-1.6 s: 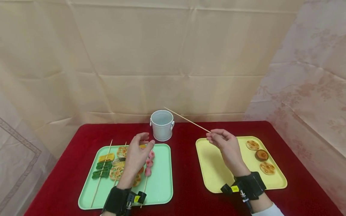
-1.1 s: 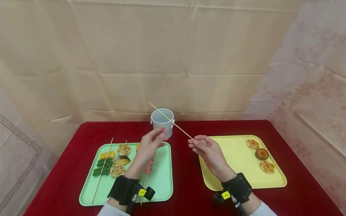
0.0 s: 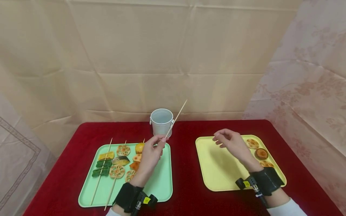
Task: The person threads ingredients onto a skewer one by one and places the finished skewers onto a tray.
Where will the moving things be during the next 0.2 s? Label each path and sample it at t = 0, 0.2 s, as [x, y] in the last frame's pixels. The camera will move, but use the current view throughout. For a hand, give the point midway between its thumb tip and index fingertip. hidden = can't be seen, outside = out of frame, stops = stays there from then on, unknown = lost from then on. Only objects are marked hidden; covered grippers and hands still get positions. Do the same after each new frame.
right hand: [215, 136] [234, 131]

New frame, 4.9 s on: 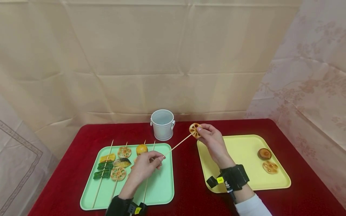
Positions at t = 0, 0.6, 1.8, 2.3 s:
lotus root slice: [195, 130] [184, 138] [171, 149] [169, 150]
right hand: [198, 127] [187, 135] [186, 138] [217, 129]

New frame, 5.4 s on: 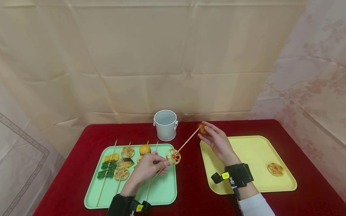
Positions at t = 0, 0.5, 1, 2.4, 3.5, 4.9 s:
brown mushroom cap: [203, 128] [200, 128] [197, 129] [182, 141] [182, 141] [178, 141]
right hand: [204, 124] [202, 126] [199, 128] [184, 140] [217, 133] [271, 163]

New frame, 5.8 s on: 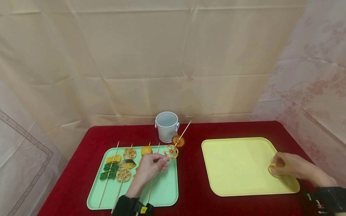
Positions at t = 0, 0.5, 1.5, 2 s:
lotus root slice: [275, 170] [267, 159] [223, 133] [212, 128]
right hand: [273, 167] [265, 157] [224, 130] [214, 126]

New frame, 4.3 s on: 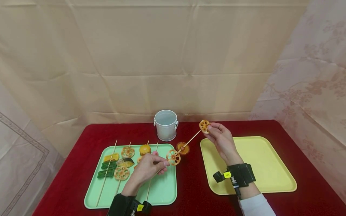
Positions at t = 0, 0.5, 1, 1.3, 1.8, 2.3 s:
bamboo skewer: [180, 151] [179, 151] [178, 151] [178, 151] [179, 154] [170, 162]
lotus root slice: [173, 157] [173, 157] [174, 156] [174, 156] [175, 158] [168, 166]
brown mushroom cap: [183, 148] [183, 148] [183, 146] [183, 146] [183, 148] [173, 154]
lotus root slice: [204, 127] [199, 130] [190, 136] [189, 136] [189, 137] [179, 143]
left hand: [169, 165] [170, 164] [171, 163] [171, 163] [173, 165] [166, 175]
right hand: [209, 125] [203, 128] [194, 134] [193, 134] [193, 135] [198, 130]

